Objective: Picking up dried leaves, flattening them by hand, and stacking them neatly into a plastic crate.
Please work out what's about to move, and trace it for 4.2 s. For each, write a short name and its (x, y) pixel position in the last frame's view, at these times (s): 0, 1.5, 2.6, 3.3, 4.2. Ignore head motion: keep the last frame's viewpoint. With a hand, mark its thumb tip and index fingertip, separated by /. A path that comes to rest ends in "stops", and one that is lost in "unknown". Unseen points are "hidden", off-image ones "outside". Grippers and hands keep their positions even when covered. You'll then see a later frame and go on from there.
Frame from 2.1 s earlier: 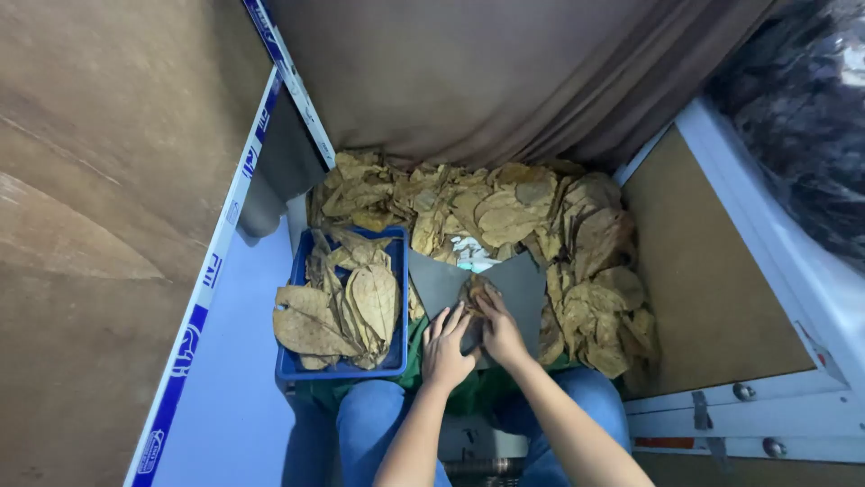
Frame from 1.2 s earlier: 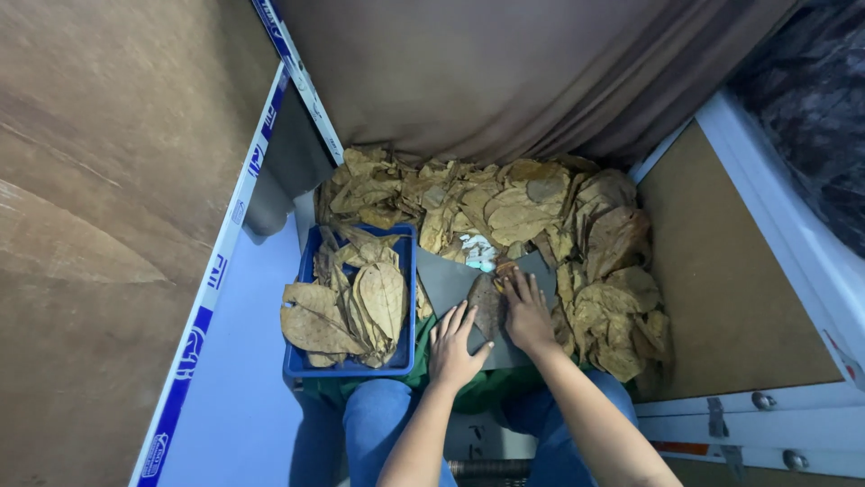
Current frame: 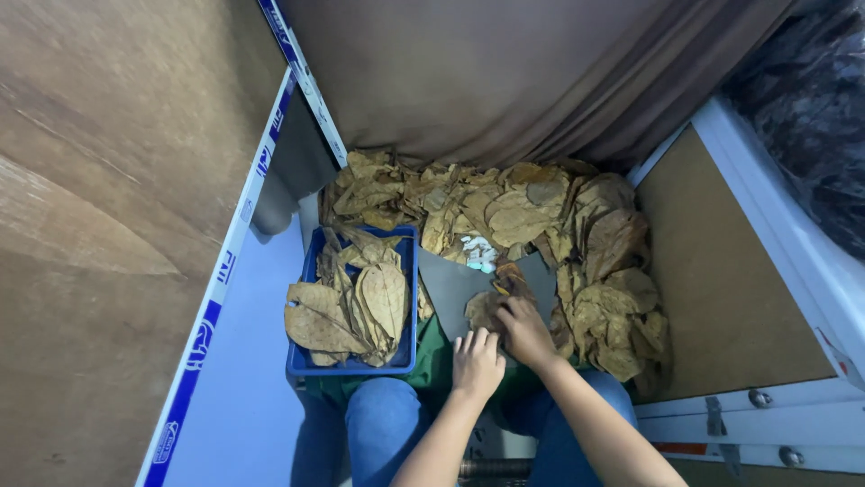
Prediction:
crumpled brown-orange rag: (514, 287) (503, 292) (498, 295) (500, 323) (501, 341)
left hand: (497, 353)/(497, 339) (494, 338)/(485, 306) stops
right hand: (507, 329)/(498, 317) (502, 316)/(497, 287) (499, 324)/(492, 294) (487, 335)/(492, 307) (486, 359)/(489, 326)

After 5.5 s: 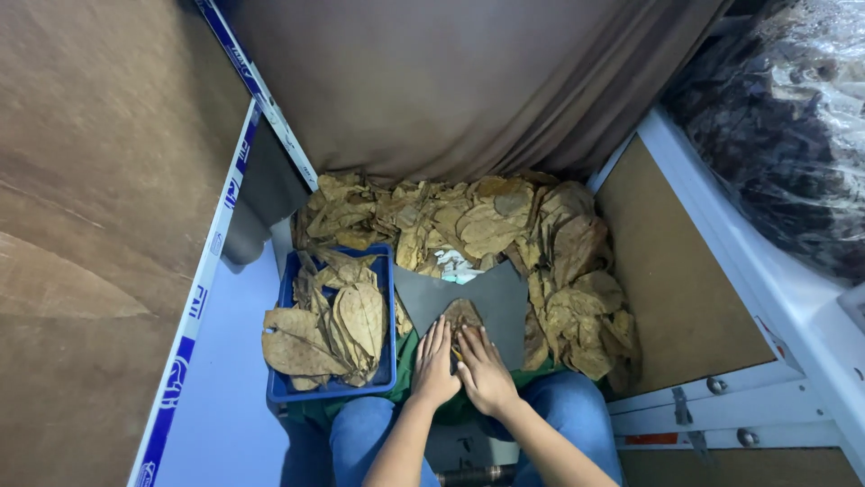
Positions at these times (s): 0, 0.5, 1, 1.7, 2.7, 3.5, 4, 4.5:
crumpled brown-orange rag: (466, 346) (458, 305) (465, 350) (450, 307) (458, 304) (465, 327) (464, 313) (476, 333)
right hand: (455, 362)/(458, 333) (450, 327)/(450, 296) (454, 371)/(453, 342) (451, 330)/(441, 301) (455, 327)/(451, 296) (449, 346)/(452, 315) (469, 331)/(461, 306) (460, 349)/(471, 321)

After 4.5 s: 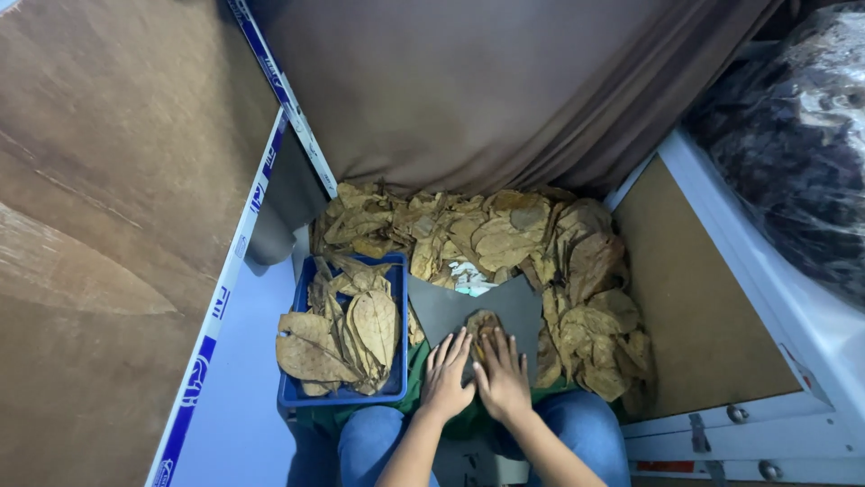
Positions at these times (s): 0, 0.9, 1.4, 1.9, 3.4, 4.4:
dark brown dried leaf: (482, 333) (483, 333) (478, 336) (485, 331) (399, 304) (377, 321)
crumpled brown-orange rag: (491, 346) (494, 361) (500, 320) (491, 369) (513, 314) (513, 314)
left hand: (474, 375)/(473, 335) (483, 377)/(480, 340) (486, 375)/(480, 346) (479, 377)/(477, 341) (394, 360)/(390, 336) (473, 365)/(475, 350)
right hand: (473, 362)/(485, 334) (478, 383)/(489, 353) (497, 341)/(495, 317) (473, 391)/(483, 358) (424, 337)/(405, 311) (518, 262)/(496, 242)

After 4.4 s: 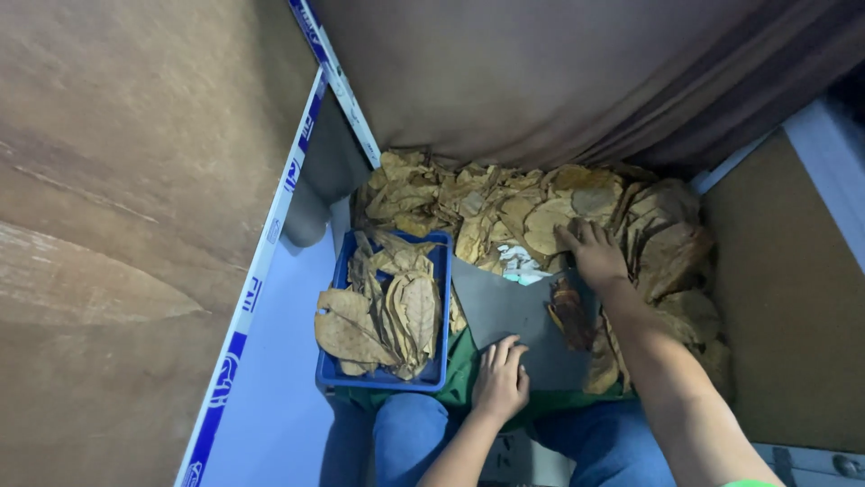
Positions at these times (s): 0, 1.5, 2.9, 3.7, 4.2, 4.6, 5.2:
crumpled brown-orange rag: (569, 313) (573, 314) (529, 361) (543, 313) (536, 353) (542, 312) (534, 367)
tan oval dried leaf: (549, 226) (532, 335) (530, 336) (526, 332) (529, 334) (525, 325) (533, 334)
left hand: (523, 367)/(527, 350) (537, 368)/(523, 339) (526, 374)/(518, 331) (534, 378)/(512, 331) (517, 369)/(514, 326) (534, 373)/(514, 323) (526, 387)/(518, 334)
right hand: (582, 251)/(558, 226) (576, 332)/(571, 303) (526, 382)/(526, 352) (544, 336)/(540, 306) (517, 373)/(527, 338) (522, 329)/(535, 299) (523, 387)/(530, 355)

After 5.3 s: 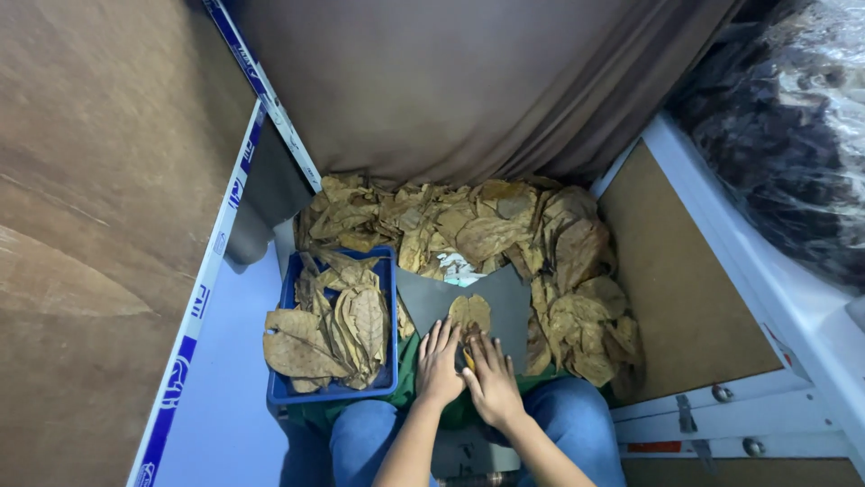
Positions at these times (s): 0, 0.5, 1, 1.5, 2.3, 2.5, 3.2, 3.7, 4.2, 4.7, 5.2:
crumpled brown-orange rag: (477, 349) (483, 309) (473, 347) (483, 311) (479, 341) (483, 320) (469, 340) (466, 316) (469, 316) (466, 330) (459, 305)
right hand: (464, 370)/(471, 339) (469, 323)/(475, 298) (473, 367)/(468, 341) (465, 320)/(477, 295) (464, 361)/(470, 333) (464, 340)/(475, 312) (479, 366)/(467, 335) (453, 335)/(459, 306) (476, 336)/(464, 309) (457, 349)/(454, 320) (471, 326)/(455, 300)

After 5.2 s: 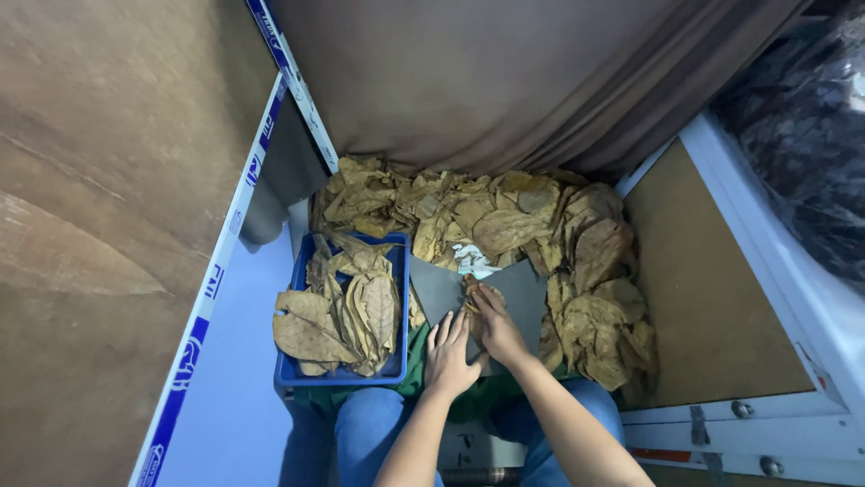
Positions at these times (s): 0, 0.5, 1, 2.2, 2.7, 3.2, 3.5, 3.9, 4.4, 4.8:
crumpled brown-orange rag: (476, 298) (480, 334) (472, 297) (478, 293) (484, 338) (476, 299) (480, 302) (489, 334) (500, 299) (500, 327)
right hand: (487, 319)/(472, 292) (467, 356)/(470, 325) (463, 315)/(463, 288) (476, 316)/(473, 290) (474, 360)/(475, 330) (470, 321)/(467, 292) (473, 319)/(472, 293) (475, 354)/(486, 324) (486, 315)/(497, 289) (502, 343)/(496, 316)

